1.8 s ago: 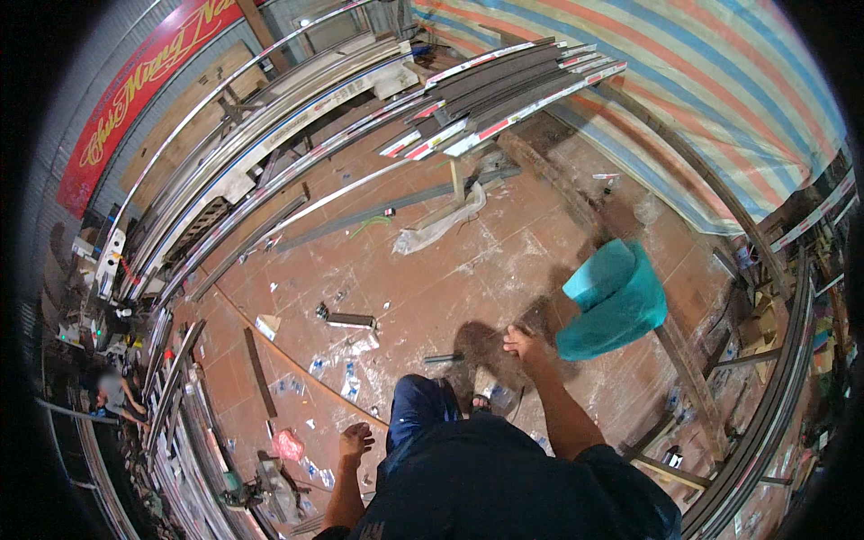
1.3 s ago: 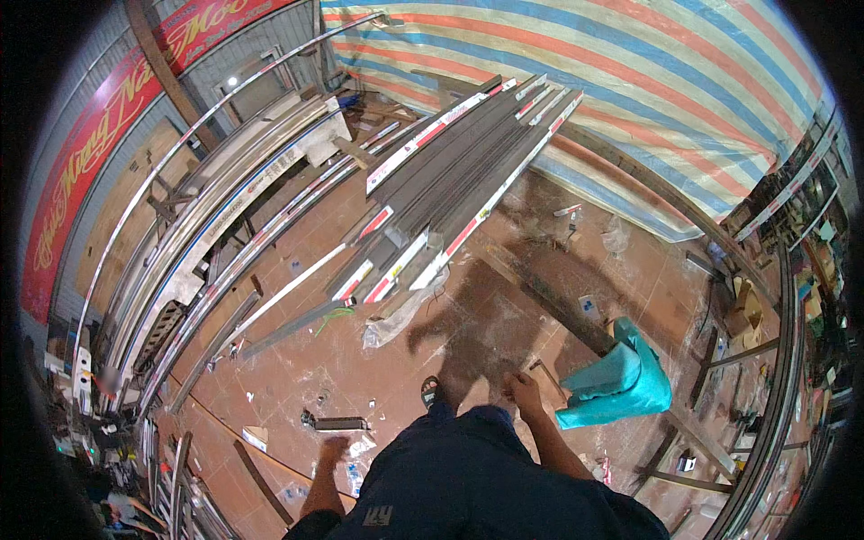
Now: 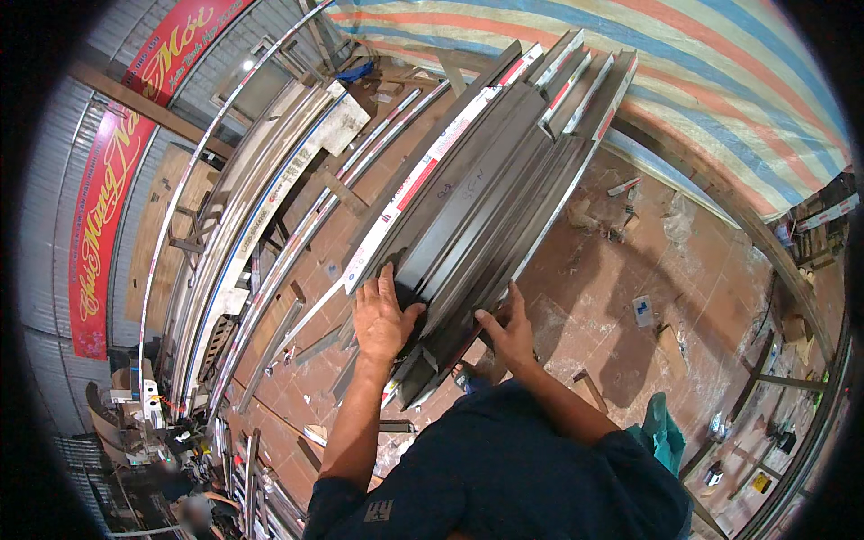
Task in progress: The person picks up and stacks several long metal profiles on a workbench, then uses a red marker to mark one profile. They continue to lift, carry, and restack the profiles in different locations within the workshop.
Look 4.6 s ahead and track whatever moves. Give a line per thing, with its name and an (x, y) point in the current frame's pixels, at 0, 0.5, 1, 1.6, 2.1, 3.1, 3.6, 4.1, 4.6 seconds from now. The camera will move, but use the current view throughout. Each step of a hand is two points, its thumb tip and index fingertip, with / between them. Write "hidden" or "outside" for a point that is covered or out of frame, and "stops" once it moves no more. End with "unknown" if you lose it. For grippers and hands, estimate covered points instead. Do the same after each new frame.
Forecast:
bundle of dark metal profiles: (483, 223) (484, 220) (492, 231) (502, 225) (512, 232) (512, 225) (511, 221) (490, 235) (471, 259)
left hand: (419, 308)/(387, 265) (419, 315)/(391, 283) (443, 332)/(417, 294) (445, 335)/(427, 297) (468, 347)/(443, 306) (465, 332)/(436, 280) (468, 328)/(440, 280) (464, 325)/(441, 284) (409, 222)/(380, 202)
right hand: (479, 314)/(513, 282) (476, 315)/(511, 282) (479, 316)/(514, 283) (479, 317)/(510, 283) (474, 315)/(508, 287) (481, 320)/(507, 287) (487, 300)/(499, 296) (494, 295)/(501, 300) (497, 292)/(505, 297)

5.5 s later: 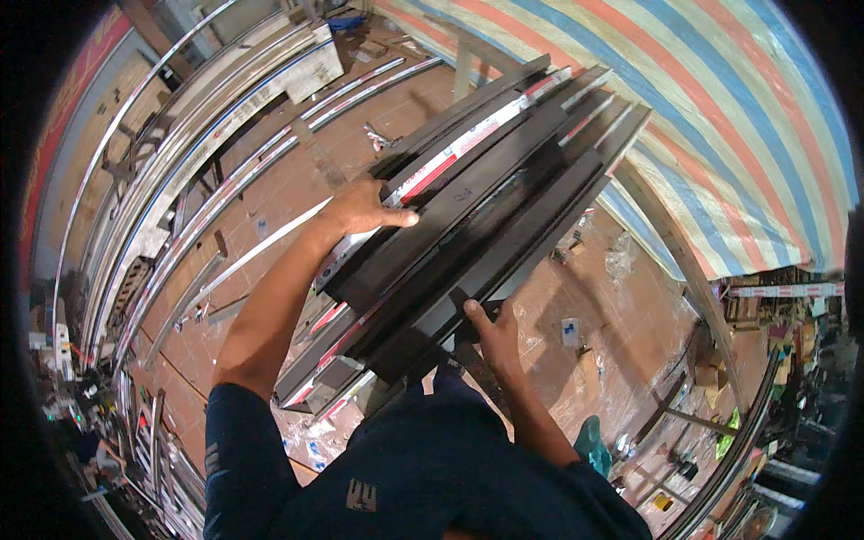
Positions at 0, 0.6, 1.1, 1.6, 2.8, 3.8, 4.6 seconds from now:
bundle of dark metal profiles: (479, 263) (482, 259) (498, 266) (525, 281) (565, 287) (598, 330) (468, 268)
left hand: (415, 230)/(388, 192) (399, 236)/(388, 201) (442, 291)/(436, 234) (490, 313)/(480, 254) (518, 361)/(538, 289) (581, 373)/(589, 301) (432, 295)/(438, 231)
right hand: (467, 302)/(480, 299) (478, 310)/(477, 291) (494, 315)/(476, 298) (557, 298)/(511, 275) (566, 312)/(533, 284) (614, 310)/(583, 278) (532, 270)/(479, 246)

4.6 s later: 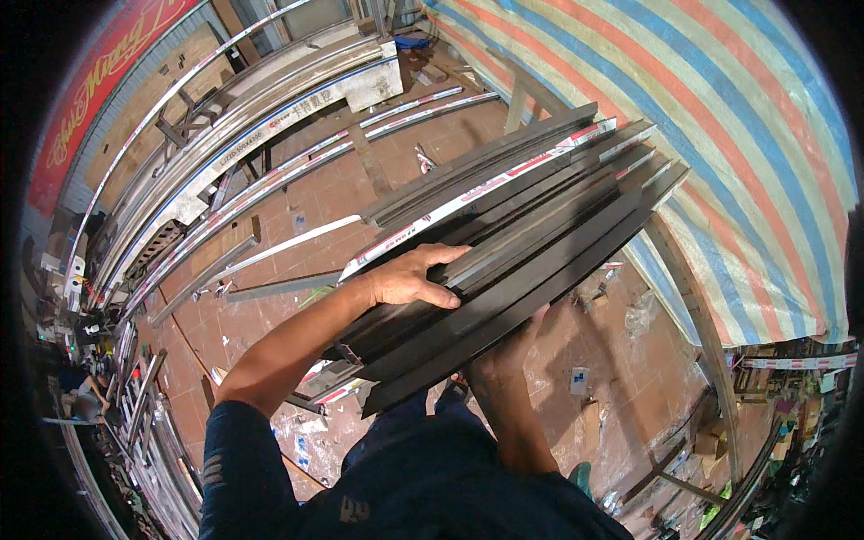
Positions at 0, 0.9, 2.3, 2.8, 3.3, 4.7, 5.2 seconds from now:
bundle of dark metal profiles: (493, 290) (496, 276) (499, 281) (500, 285) (505, 288) outside outside
left hand: (455, 308)/(471, 252) (468, 247)/(441, 199) (497, 252)/(475, 221) (499, 236)/(476, 229) (492, 253)/(481, 248) (490, 493)/(543, 443) outside
right hand: (552, 303)/(506, 273) (539, 307)/(493, 291) (554, 328)/(520, 289) (550, 321)/(516, 296) (554, 333)/(520, 303) outside outside

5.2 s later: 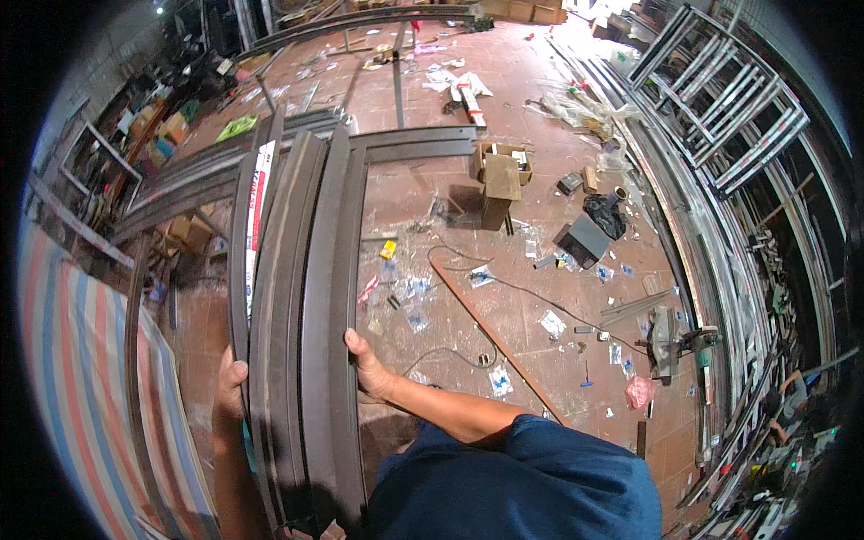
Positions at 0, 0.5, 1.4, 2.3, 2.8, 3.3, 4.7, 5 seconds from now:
bundle of dark metal profiles: (297, 324) (368, 175) (427, 87) (380, 94) (362, 107) (344, 109) (251, 112) (231, 121)
left hand: (242, 366)/(260, 327) (328, 158)/(340, 160) (421, 55)/(408, 76) (383, 59)/(362, 85) (364, 74)/(342, 103) (355, 80)/(336, 111) (255, 90)/(252, 117) (227, 100)/(226, 125)
right hand: (345, 331)/(307, 334) (427, 150)/(385, 163) (474, 60)/(439, 73) (428, 53)/(397, 78) (396, 65)/(377, 89) (369, 66)/(361, 85) (259, 88)/(261, 97) (234, 97)/(234, 110)

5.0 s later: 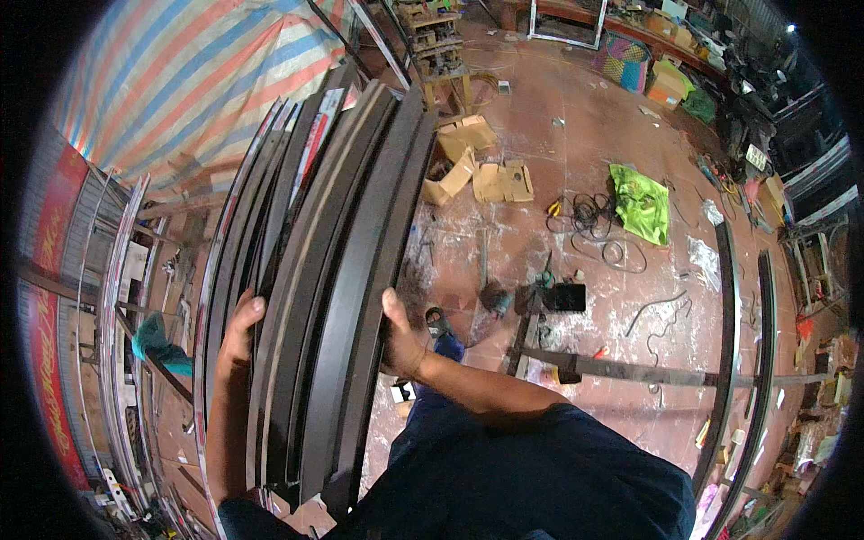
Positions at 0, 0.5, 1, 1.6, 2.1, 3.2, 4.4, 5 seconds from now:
bundle of dark metal profiles: (331, 283) (418, 143) (522, 109) (440, 172) (412, 208) (416, 196) stops
open cardboard box with hardware: (448, 173) (448, 173) (448, 173) (448, 173) (448, 173) (448, 173) (634, 188) (652, 146)
left hand: (262, 304)/(282, 287) (392, 78)/(399, 92) (494, 65)/(485, 64) (427, 184)/(414, 193) (410, 253)/(411, 259) (445, 298)/(439, 308) (466, 137)/(467, 139) (525, 93)/(523, 97)
right hand: (385, 284)/(338, 296) (496, 98)/(464, 105) (554, 117)/(544, 122) (486, 229)/(480, 234) (432, 217)/(435, 238) (458, 195)/(466, 204) (618, 224)/(613, 227) (639, 179)/(634, 178)

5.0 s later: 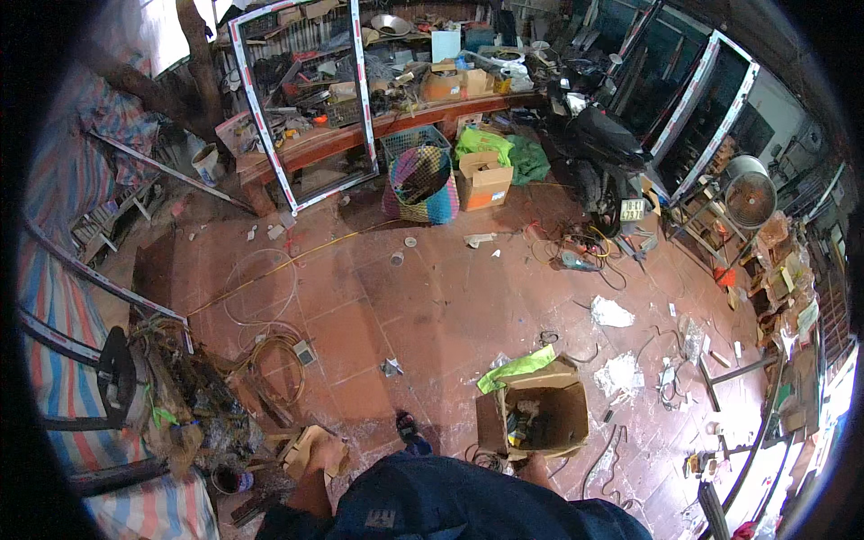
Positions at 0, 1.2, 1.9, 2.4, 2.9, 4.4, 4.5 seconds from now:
open cardboard box with hardware: (533, 412) (489, 219) (471, 179) (435, 176) (391, 225) (365, 224) (366, 216)
left hand: (340, 438)/(340, 441) (344, 257)/(345, 262) (370, 254)/(366, 262) (366, 204)/(359, 218) (392, 253)/(391, 262) (382, 220)/(376, 234) (386, 234)/(380, 242)
right hand: (530, 444)/(523, 443) (485, 198)/(482, 202) (462, 147)/(461, 150) (432, 136)/(433, 140) (416, 164)/(415, 168) (394, 163)/(391, 168) (393, 160)/(391, 166)

